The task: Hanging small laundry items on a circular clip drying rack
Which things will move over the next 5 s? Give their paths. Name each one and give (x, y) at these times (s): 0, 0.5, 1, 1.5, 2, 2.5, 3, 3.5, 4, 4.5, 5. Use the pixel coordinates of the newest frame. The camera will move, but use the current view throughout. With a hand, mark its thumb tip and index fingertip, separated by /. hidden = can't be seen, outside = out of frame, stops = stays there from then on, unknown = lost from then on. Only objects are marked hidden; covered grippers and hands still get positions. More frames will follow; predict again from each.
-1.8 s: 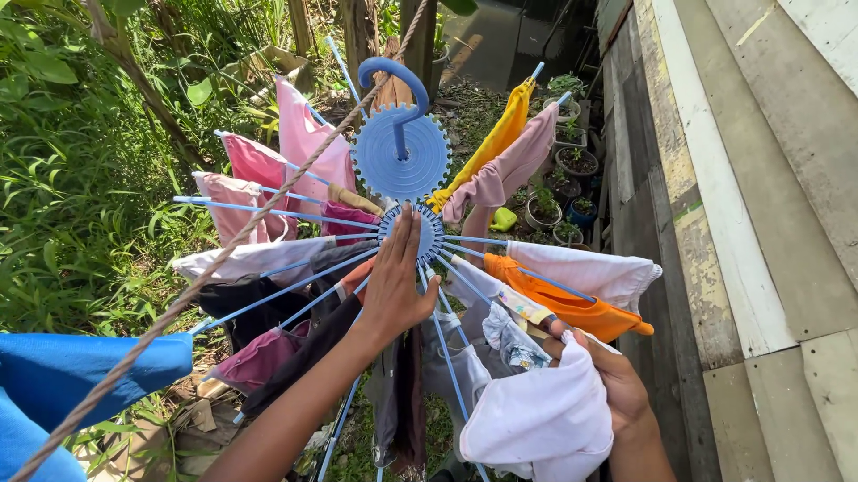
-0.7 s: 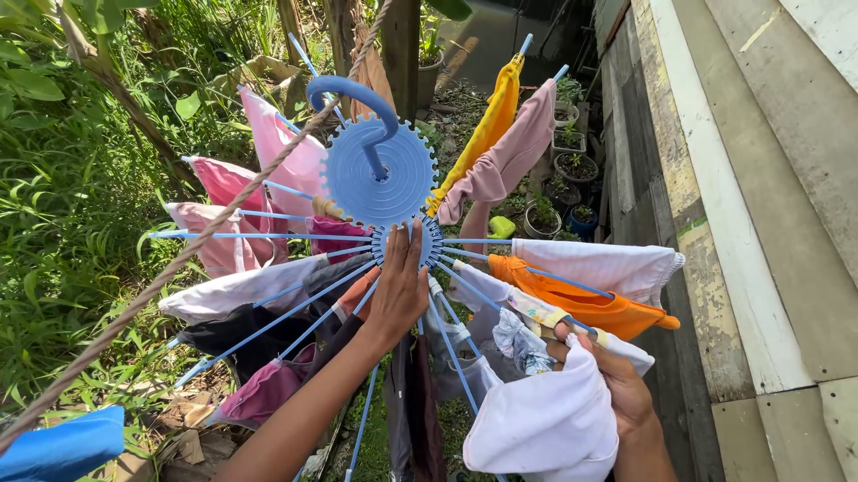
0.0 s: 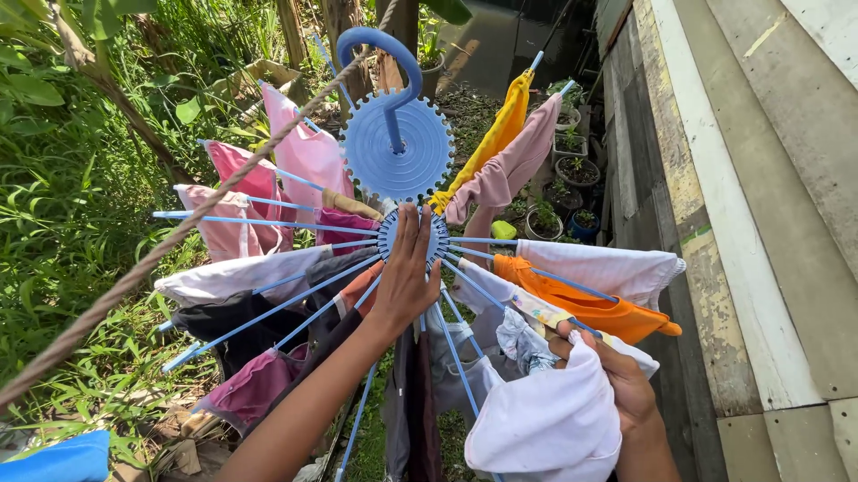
blue circular drying rack: (412, 238) (429, 220) (416, 251) (391, 293) (396, 286) (404, 278) (393, 295) (384, 297) (400, 289) (411, 293) (402, 355)
small white baby pants: (550, 420) (559, 396) (556, 411) outside outside outside outside outside outside outside outside
left hand: (437, 259)/(426, 210) (453, 246)/(440, 194) (436, 276)/(425, 224) (429, 344)/(427, 288) outside/(507, 455) outside/(493, 458) outside/(470, 478) outside/(435, 481) outside/(397, 472) outside/(336, 417) outside
right hand: (586, 335)/(564, 332) (595, 316)/(576, 313) (592, 321)/(570, 316) (583, 405)/(553, 391) outside outside outside outside outside outside outside

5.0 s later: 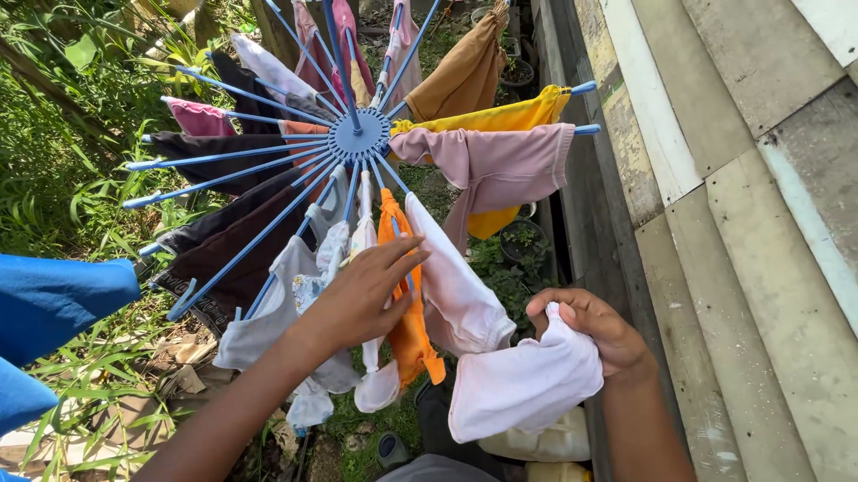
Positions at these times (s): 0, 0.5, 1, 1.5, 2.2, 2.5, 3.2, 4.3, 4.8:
blue circular drying rack: (359, 134) (362, 130) (352, 127) (344, 131) (362, 141) (364, 145) (353, 151) (361, 143) (361, 143)
small white baby pants: (530, 383) (547, 376) (543, 354) (534, 357) (546, 371) (543, 351) (527, 377) (527, 349) (565, 329)
left hand: (412, 296)/(428, 258) (457, 300)/(454, 290) (408, 288)/(404, 277) (363, 299)/(361, 278) (283, 271)/(273, 257) (277, 253)/(272, 237) (383, 322)/(384, 283) (515, 339)/(505, 295) (490, 349)/(489, 328)
right hand: (561, 309)/(532, 312) (587, 302)/(556, 300) (570, 287)/(544, 286) (557, 290)/(530, 290) (573, 309)/(539, 307) (565, 296)/(535, 287) (552, 307)/(524, 300) (537, 321)/(520, 302) (642, 307)/(631, 289)

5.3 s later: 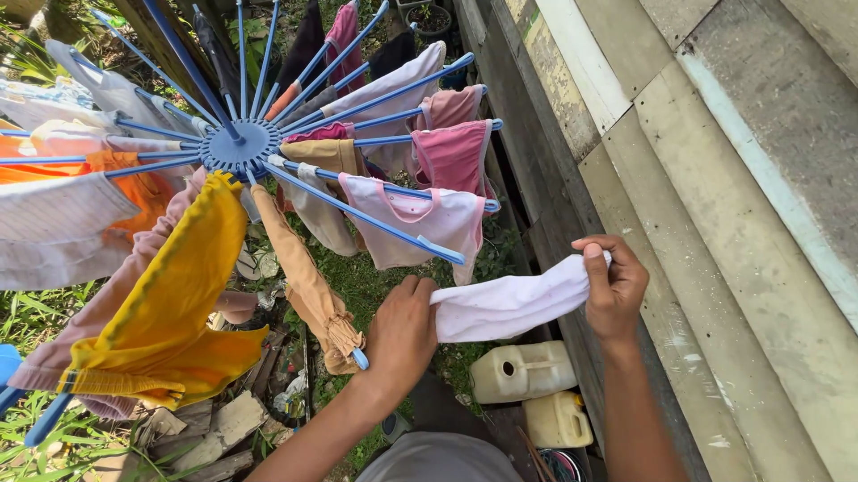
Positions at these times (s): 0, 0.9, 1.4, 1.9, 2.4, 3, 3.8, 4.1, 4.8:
blue circular drying rack: (240, 145) (267, 150) (252, 138) (240, 142) (257, 141) (269, 133) (245, 143) (248, 145) (255, 145)
small white baby pants: (512, 304) (549, 307) (551, 297) (545, 286) (570, 282) (579, 273) (557, 270) (529, 263) (467, 249)
left hand: (434, 308)/(434, 300) (496, 299)/(507, 283) (495, 278)/(512, 255) (453, 271)/(470, 229) (482, 261)/(505, 224) (522, 223)/(545, 176) (488, 236)/(500, 202) (442, 218)/(453, 184) (362, 203)/(373, 183)
right hand: (592, 246)/(576, 248) (621, 256)/(603, 258) (638, 245)/(618, 247) (663, 243)/(645, 242) (695, 250)/(675, 247) (704, 250)/(684, 247) (677, 227)/(658, 227) (643, 227)/(624, 226) (548, 243)/(536, 218)

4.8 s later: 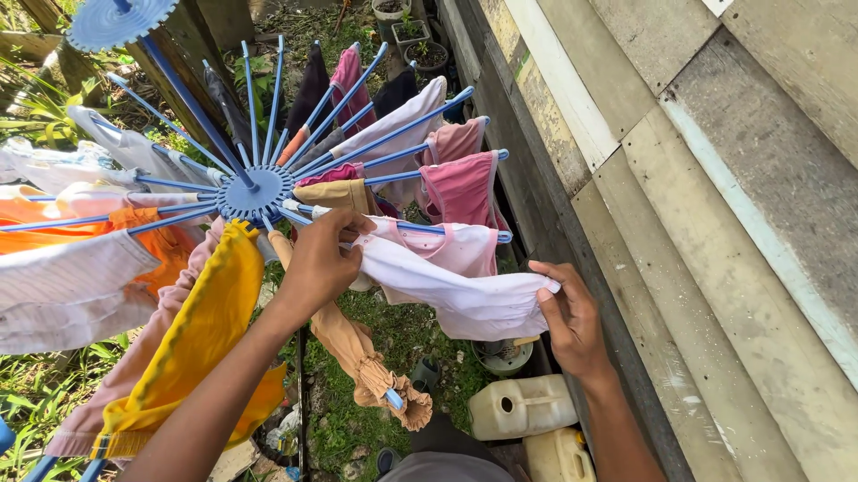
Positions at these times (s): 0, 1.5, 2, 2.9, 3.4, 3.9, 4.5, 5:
small white baby pants: (463, 296) (410, 282) (407, 286) (410, 288) (406, 278) (403, 279) (401, 279) (404, 290)
left hand: (359, 249)/(369, 229) (312, 239)/(328, 221) (309, 243)/(327, 223) (314, 236)/(330, 222) (314, 239)/(325, 227) (318, 245)/(329, 230) (325, 245)/(334, 236) (341, 309)/(342, 293)
right hand: (544, 290)/(531, 265) (487, 291)/(484, 283) (481, 296)/(481, 277) (484, 297)/(481, 282) (480, 282)/(482, 264) (470, 282)/(466, 265) (469, 294)/(471, 276) (469, 313)/(474, 281)

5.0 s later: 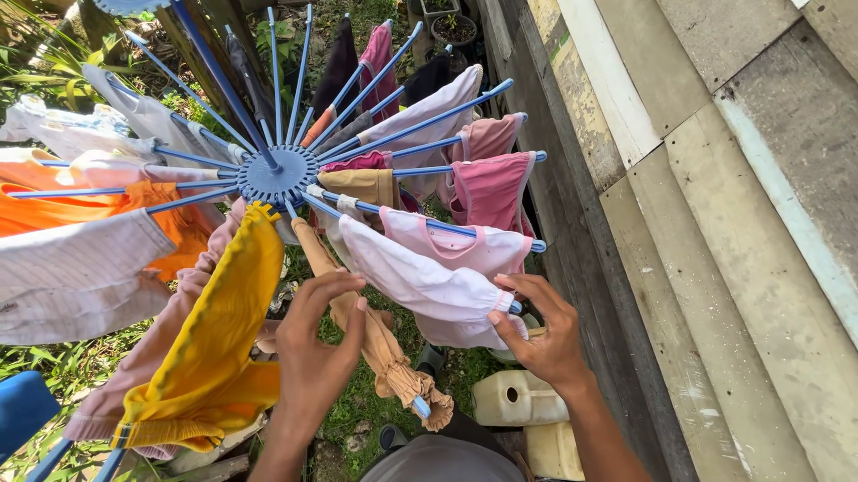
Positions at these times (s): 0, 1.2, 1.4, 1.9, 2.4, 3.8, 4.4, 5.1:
small white baby pants: (425, 284) (419, 275) (426, 273) (435, 271) (430, 267) (397, 279) (406, 288) (432, 222)
left hand: (361, 301)/(363, 284) (489, 392)/(490, 370) (497, 338)/(468, 305) (525, 303)/(479, 270) (516, 301)/(484, 279) (391, 294)/(344, 264) (386, 294)/(328, 266) (399, 300)/(344, 261)
right hand: (492, 313)/(499, 280) (484, 303)/(466, 267) (510, 305)/(485, 269) (536, 295)/(496, 274) (523, 295)/(488, 275) (467, 318)/(453, 303) (475, 336)/(459, 312) (426, 276)/(399, 237)

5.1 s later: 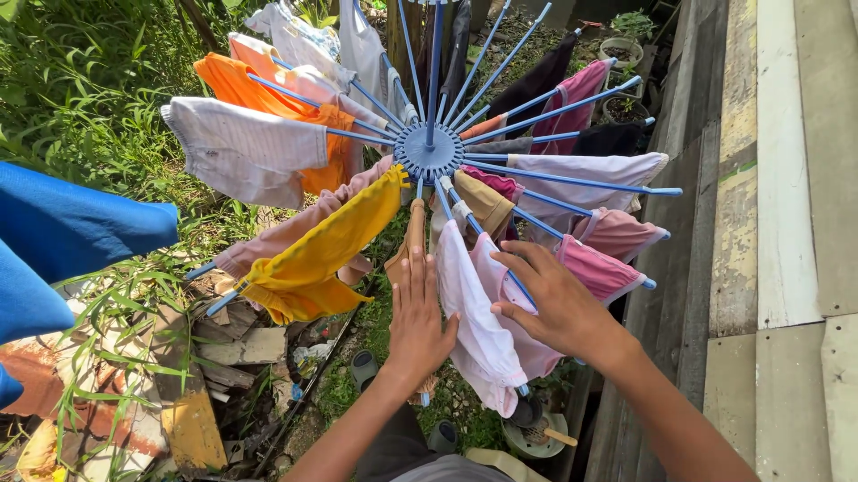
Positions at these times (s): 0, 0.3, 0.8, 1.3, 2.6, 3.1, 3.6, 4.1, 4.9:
left hand: (457, 318)/(430, 257) (456, 314)/(428, 254) (469, 307)/(433, 256) (469, 300)/(429, 256) (429, 161)/(424, 181) (430, 164)/(428, 172) (431, 173)/(434, 181) (431, 189)/(431, 197) (431, 183)/(429, 192)
right hand: (497, 308)/(492, 260) (463, 250)/(462, 205) (416, 164)/(426, 133) (402, 177)/(422, 148) (419, 179)/(419, 150) (427, 151)/(423, 148) (435, 153)/(429, 150) (434, 153)/(434, 152) (432, 170)/(434, 158)

